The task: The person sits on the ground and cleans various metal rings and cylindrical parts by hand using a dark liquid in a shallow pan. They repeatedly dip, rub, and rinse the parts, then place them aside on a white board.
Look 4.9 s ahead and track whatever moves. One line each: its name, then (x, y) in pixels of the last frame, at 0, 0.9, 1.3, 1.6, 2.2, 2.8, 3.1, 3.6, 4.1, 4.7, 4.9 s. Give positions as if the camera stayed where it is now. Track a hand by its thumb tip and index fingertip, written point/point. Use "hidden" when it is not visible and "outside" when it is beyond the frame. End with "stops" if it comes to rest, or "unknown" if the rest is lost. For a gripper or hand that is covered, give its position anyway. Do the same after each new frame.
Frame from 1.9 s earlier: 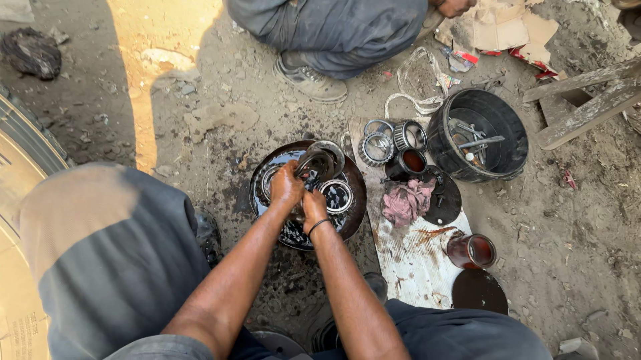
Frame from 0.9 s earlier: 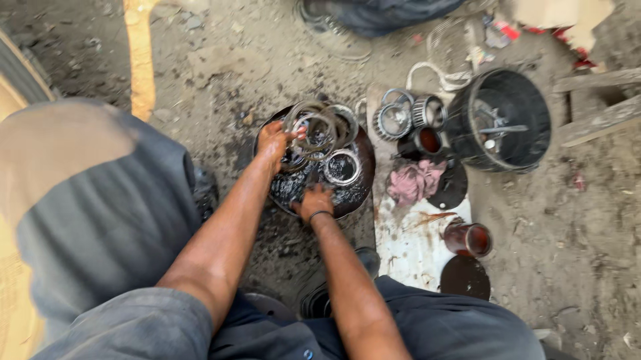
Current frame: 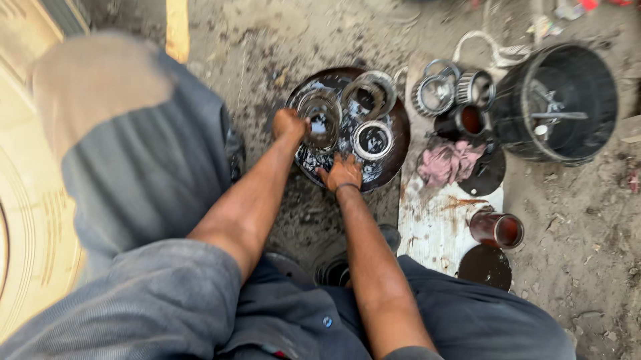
bunch of thin metal rings: (317, 120) (316, 119) (323, 106) (332, 107) (352, 103) (368, 115) (377, 80) (371, 97) (361, 97) (327, 113) (317, 117)
dark oil-soaked rag: (335, 158) (334, 159) (331, 142) (334, 107) (368, 103) (379, 132) (366, 145) (365, 143) (376, 111) (350, 144) (345, 149)
left hand: (306, 123)/(295, 119) (311, 122)/(299, 111) (309, 116)/(314, 103) (334, 108)/(342, 98) (346, 109)/(351, 96) (355, 115)/(368, 104) (356, 86)/(364, 68) (349, 100)/(354, 85) (355, 79)/(351, 95) (315, 106)/(317, 106) (310, 115)/(306, 112)
right hand: (320, 174)/(337, 156) (320, 180)/(329, 162) (334, 135)/(334, 128) (342, 115)/(336, 93) (368, 116)/(372, 88) (388, 125)/(388, 127) (379, 135)/(380, 135) (381, 116)/(372, 112) (363, 122)/(379, 114) (342, 137)/(355, 136) (335, 154)/(351, 147)

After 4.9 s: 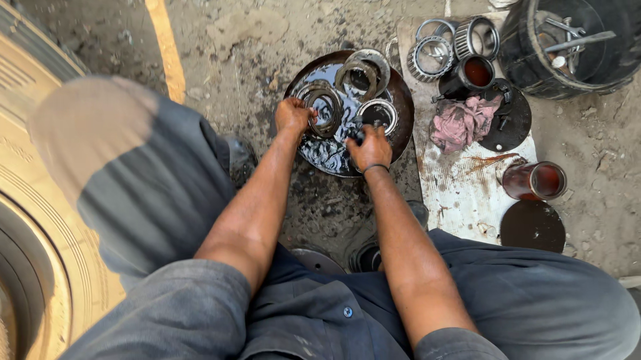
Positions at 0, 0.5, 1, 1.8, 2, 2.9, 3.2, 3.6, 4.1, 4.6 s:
bunch of thin metal rings: (320, 110) (319, 113) (316, 118) (317, 122) (316, 125) (325, 107) (333, 97) (331, 104) (344, 107) (343, 116)
dark oil-soaked rag: (356, 135) (346, 140) (344, 143) (348, 127) (345, 138) (332, 96) (353, 96) (339, 101) (350, 102) (357, 96)
left hand: (313, 110)/(308, 109) (311, 114)/(300, 108) (310, 123)/(304, 111) (310, 124)/(304, 115) (307, 124)/(305, 117) (329, 96)/(330, 93) (336, 108)/(335, 97) (330, 109)/(330, 100) (344, 114)/(335, 109) (341, 111)/(342, 104)
right hand: (346, 143)/(362, 131) (336, 159)/(347, 140) (336, 164)/(345, 146) (338, 163)/(347, 141) (338, 170)/(339, 150) (327, 89)/(342, 76) (358, 95)/(371, 79) (347, 113)/(348, 90) (360, 117)/(357, 98) (362, 103)/(358, 87)

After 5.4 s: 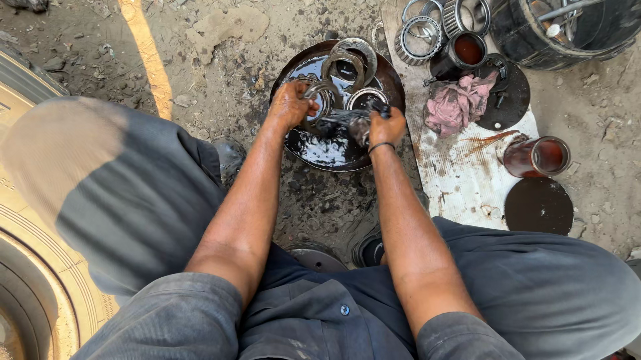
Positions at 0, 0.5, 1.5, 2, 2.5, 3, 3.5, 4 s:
bunch of thin metal rings: (322, 107) (306, 105) (310, 112) (306, 112) (308, 106) (328, 84) (342, 97) (342, 92)
dark oil-soaked rag: (356, 120) (335, 130) (326, 145) (319, 152) (333, 152) (332, 68) (361, 85) (367, 86)
left hand: (309, 101)/(311, 95) (287, 105)/(280, 98) (299, 106)/(289, 110) (296, 111)/(288, 104) (304, 115)/(295, 95) (321, 101)/(325, 86) (338, 106)/(330, 96) (338, 99)/(333, 94)
right hand: (372, 111)/(378, 105) (320, 157)/(326, 141) (325, 162)/(327, 144) (328, 166)/(326, 152) (324, 156)/(330, 139) (327, 75)/(335, 54) (360, 78)/(367, 63) (368, 90)/(375, 68)

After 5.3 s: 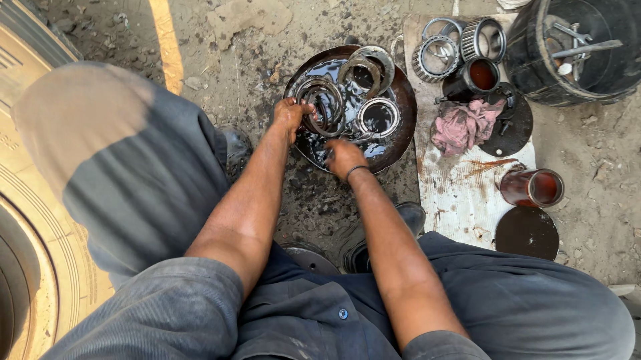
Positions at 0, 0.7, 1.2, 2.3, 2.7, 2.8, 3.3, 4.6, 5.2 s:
dark oil-soaked rag: (332, 150) (351, 143) (347, 141) (334, 154) (350, 151) (344, 143) (318, 148) (331, 158) (346, 128)
left hand: (313, 109)/(306, 104) (293, 105)/(295, 107) (302, 109)/(290, 107) (315, 119)/(292, 108) (316, 122)/(287, 109) (314, 120)/(289, 109) (319, 124)/(312, 114) (315, 113)/(311, 103) (319, 117)/(316, 101)
right hand: (325, 161)/(330, 145) (336, 158)/(350, 145) (334, 164)/(346, 144) (329, 167)/(331, 152) (341, 136)/(354, 132) (332, 144)/(342, 133) (313, 157)/(316, 140) (332, 170)/(332, 155) (339, 138)/(344, 121)

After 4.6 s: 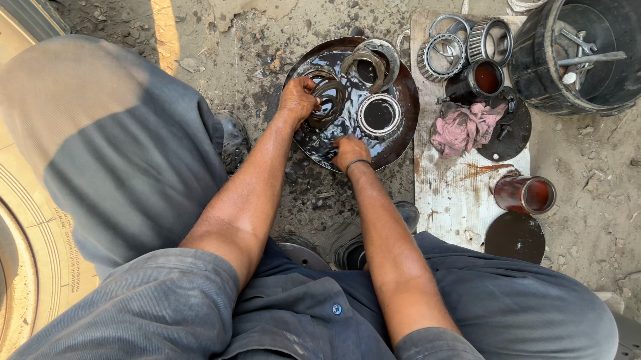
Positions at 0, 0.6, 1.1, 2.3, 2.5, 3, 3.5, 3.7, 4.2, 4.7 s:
bunch of thin metal rings: (324, 100) (330, 102) (343, 91) (364, 85) (352, 90) (363, 80) (338, 85) (328, 96) (326, 102) (319, 98)
dark oil-soaked rag: (333, 151) (351, 122) (357, 79) (386, 100) (365, 81) (360, 116) (345, 119) (375, 114) (341, 145) (343, 140)
left hand: (319, 103)/(317, 93) (325, 108)/(322, 91) (343, 97)/(351, 87) (356, 93)/(359, 80) (351, 97)/(354, 88) (352, 81)/(354, 70) (333, 89)/(330, 82) (318, 91)/(318, 86) (313, 78)/(324, 85) (326, 93)/(330, 92)
right hand: (332, 163)/(333, 148) (344, 132)/(349, 114) (363, 96)/(361, 74) (387, 95)/(396, 84) (362, 96)/(367, 76) (368, 106)/(376, 104) (353, 101)/(345, 105) (387, 95)/(374, 95) (331, 155)/(347, 139) (328, 152)/(346, 134)

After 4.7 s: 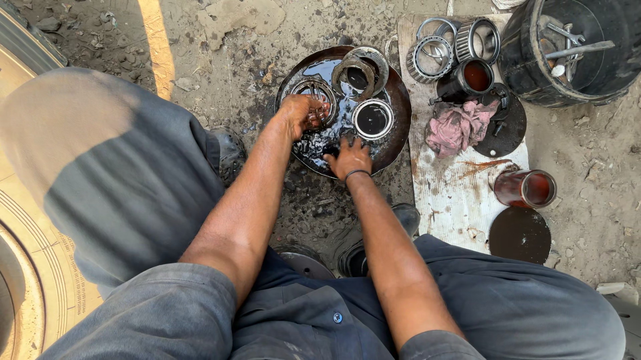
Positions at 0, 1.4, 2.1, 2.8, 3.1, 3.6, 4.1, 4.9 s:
bunch of thin metal rings: (314, 106) (316, 106) (335, 110) (347, 105) (357, 105) (358, 102) (368, 95) (352, 106)
dark oil-soaked rag: (340, 146) (343, 152) (352, 100) (360, 108) (363, 119) (369, 108) (355, 130) (372, 122)
left hand: (319, 101)/(323, 100) (316, 92)/(322, 98) (332, 108)/(334, 108) (340, 115)/(340, 104) (355, 118)/(356, 109) (357, 113)/(362, 99) (361, 103)/(360, 89) (336, 92)/(334, 89)
right hand: (327, 159)/(343, 139) (344, 126)/(340, 131) (352, 78)/(355, 69) (359, 103)/(363, 94) (375, 98)/(383, 89) (386, 94)/(393, 84) (371, 111)/(358, 112) (397, 111)/(391, 107)

